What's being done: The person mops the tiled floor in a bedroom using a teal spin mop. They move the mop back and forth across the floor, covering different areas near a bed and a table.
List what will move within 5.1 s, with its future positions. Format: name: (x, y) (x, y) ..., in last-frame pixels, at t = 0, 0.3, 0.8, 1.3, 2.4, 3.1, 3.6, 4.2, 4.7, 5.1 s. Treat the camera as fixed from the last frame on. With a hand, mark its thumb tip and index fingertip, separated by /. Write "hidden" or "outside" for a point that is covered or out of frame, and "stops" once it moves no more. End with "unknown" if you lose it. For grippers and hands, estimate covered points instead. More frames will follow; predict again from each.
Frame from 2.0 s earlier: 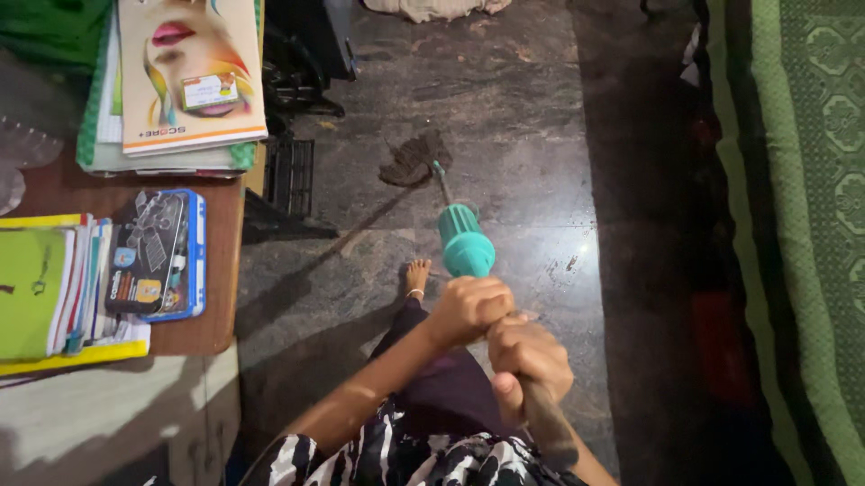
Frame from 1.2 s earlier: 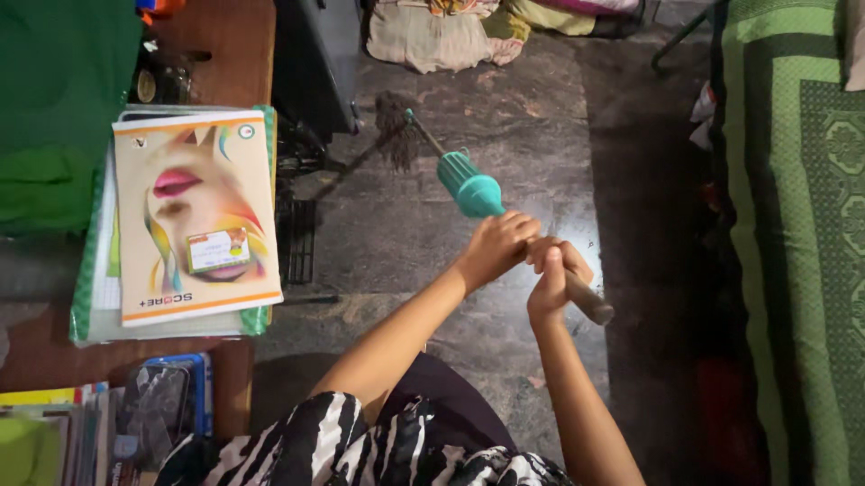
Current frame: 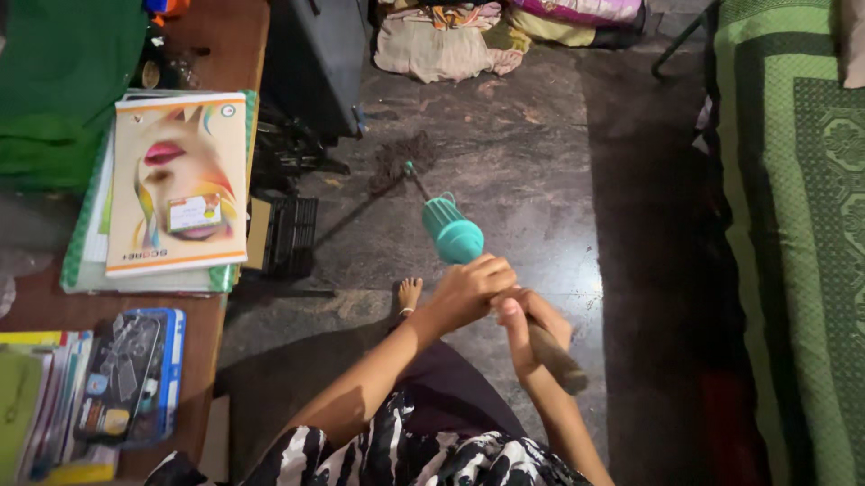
teal spin mop: (453, 231) (446, 169) (424, 98) (436, 160) (470, 221) (460, 132) (486, 243) (488, 304) (523, 181) (549, 80)
left hand: (516, 293)/(509, 286) (500, 230)/(492, 225) (470, 155)/(468, 150) (494, 225)/(489, 222) (514, 296)/(504, 290) (487, 205)/(475, 203) (531, 320)/(509, 312) (522, 377)/(508, 366) (536, 252)/(521, 245) (547, 148)/(536, 146)
right hand: (510, 299)/(504, 313) (489, 230)/(486, 243) (458, 146)/(461, 159) (476, 228)/(476, 223) (496, 307)/(495, 308) (455, 210)/(459, 209) (486, 339)/(492, 327) (482, 440)/(499, 472) (501, 271)/(514, 292) (514, 151)/(524, 162)

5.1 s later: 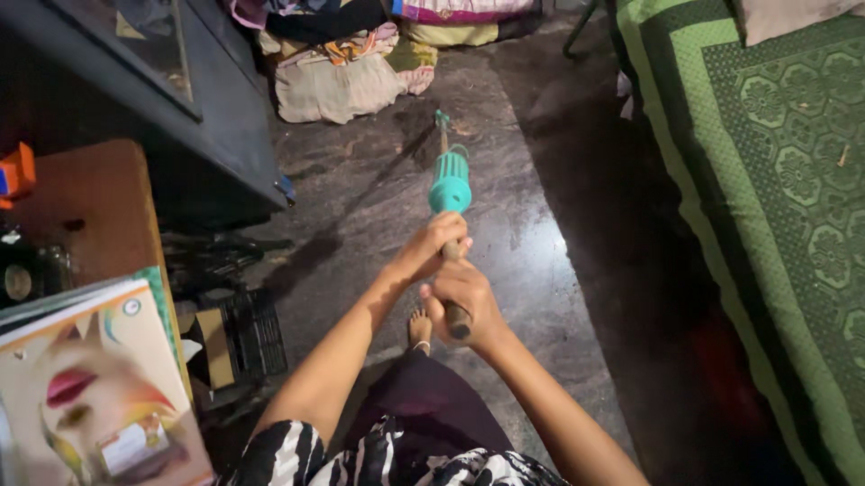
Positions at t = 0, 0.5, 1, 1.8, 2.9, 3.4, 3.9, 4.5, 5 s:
teal spin mop: (450, 185) (463, 181) (474, 400) (493, 261) (507, 172) (532, 326) (542, 244) (550, 78) (556, 99)
left hand: (470, 243)/(458, 243) (480, 246)/(470, 244) (509, 456)/(487, 446) (514, 325)/(497, 322) (519, 241)/(503, 240) (530, 398)/(510, 392) (542, 314)/(525, 309) (544, 155)/(534, 149) (544, 175)/(533, 167)
right hand: (428, 291)/(441, 304) (436, 293)/(445, 301) outside (476, 397)/(510, 418) (462, 282)/(475, 288) (453, 475)/outside (484, 351)/(502, 367) (504, 158)/(515, 164) (504, 176)/(511, 183)

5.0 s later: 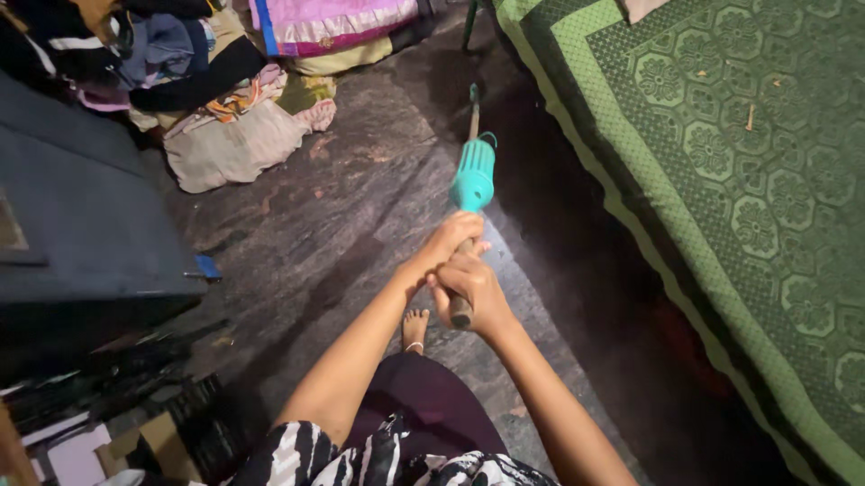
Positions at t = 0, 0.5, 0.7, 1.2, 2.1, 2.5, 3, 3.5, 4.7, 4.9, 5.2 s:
teal spin mop: (474, 175) (536, 485) outside (519, 434) (501, 220) (515, 351) outside outside outside outside outside
left hand: (483, 245)/(469, 240) outside outside outside (508, 295)/(493, 287) (515, 421)/(489, 413) outside outside outside outside outside
right hand: (435, 282)/(444, 290) outside outside outside (456, 334)/(468, 342) outside outside outside outside outside outside

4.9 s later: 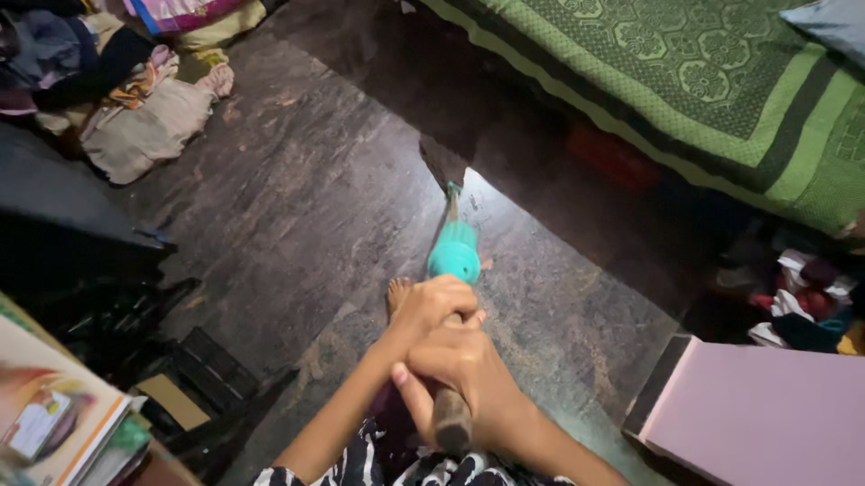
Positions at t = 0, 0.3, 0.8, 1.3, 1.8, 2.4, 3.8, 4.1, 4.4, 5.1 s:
teal spin mop: (456, 254) (473, 267) (463, 191) (457, 118) (465, 177) (480, 329) (498, 151) (494, 238) (497, 340) (461, 243)
left hand: (478, 313)/(460, 313) (486, 329)/(466, 329) (465, 252)/(453, 253) (453, 179)/(443, 166) (462, 240)/(444, 238) (502, 392)/(477, 387) (501, 225)/(485, 219) (509, 305)/(493, 299) (524, 416)/(530, 405) (512, 340)/(510, 330)
right hand: (401, 370)/(429, 384) (408, 392)/(436, 405) (395, 290)/(408, 295) (386, 202)/(396, 203) (387, 261)/(395, 263) (404, 459)/(429, 477) (440, 220)/(452, 230) (434, 320)/(454, 337) (476, 484)/outside (488, 344)/(489, 364)

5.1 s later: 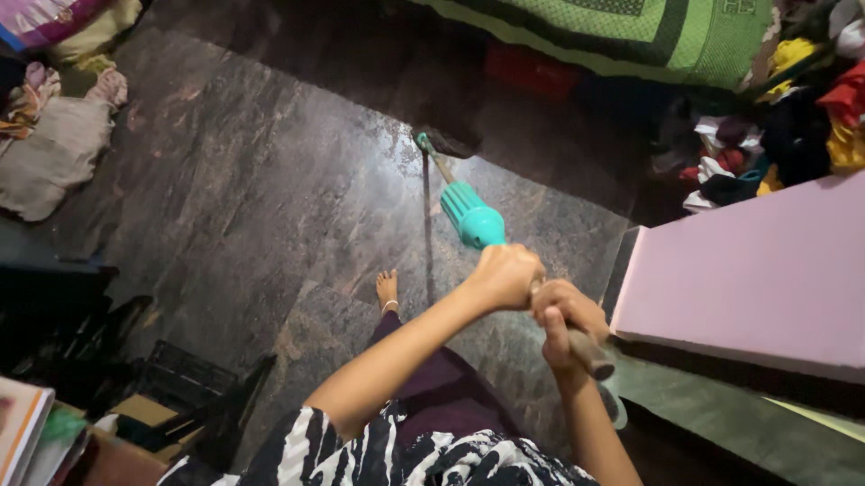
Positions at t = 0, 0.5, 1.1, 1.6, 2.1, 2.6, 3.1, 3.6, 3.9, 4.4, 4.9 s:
teal spin mop: (473, 216) (419, 150) (473, 207) (582, 373) (526, 336) (398, 232) (310, 240) (422, 357) outside outside (486, 400)
left hand: (538, 293)/(531, 284) (473, 223)/(468, 217) (536, 271)/(526, 264) (705, 403)/(685, 388) (640, 350)/(632, 340) (517, 247)/(513, 241) (432, 213)/(427, 213) (528, 287)/(518, 312) (677, 418)/(652, 437) (691, 461)/(665, 479) (606, 347)/(587, 365)
right hand: (549, 305)/(549, 323) (468, 225)/(463, 233) (544, 285)/(535, 293) outside (750, 411)/(724, 428) (570, 262)/(563, 279) (463, 214)/(459, 231) (590, 384)/(596, 390) outside outside outside/(696, 459)

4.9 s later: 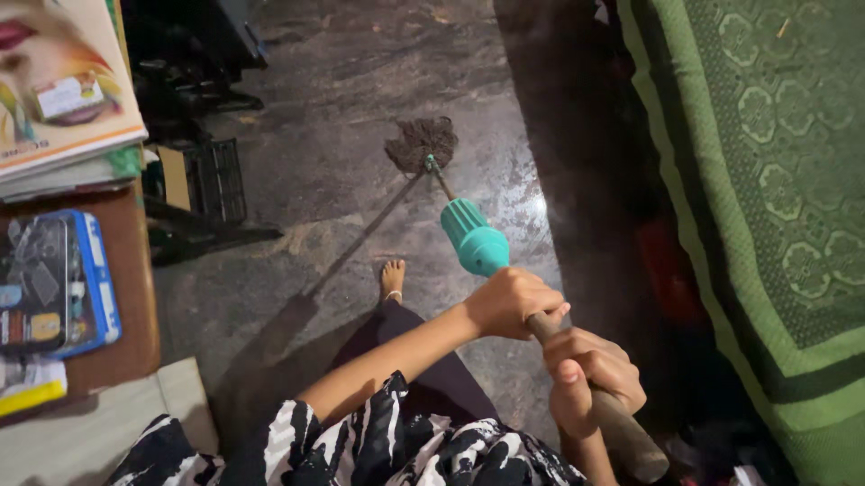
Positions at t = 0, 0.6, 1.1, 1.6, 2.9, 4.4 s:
teal spin mop: (474, 238) (493, 84) (514, 103) (470, 309) (372, 160) (394, 196)
left hand: (565, 311)/(539, 314) (578, 111)/(564, 114) (722, 156)/(729, 136) (628, 332)/(603, 333) (462, 204)/(459, 205) (465, 228)/(450, 244)
right hand: (565, 359)/(572, 378) (620, 84)/(619, 120) outside/(855, 180) (857, 457)/(789, 430) (499, 219)/(494, 237) (451, 263)/(460, 273)

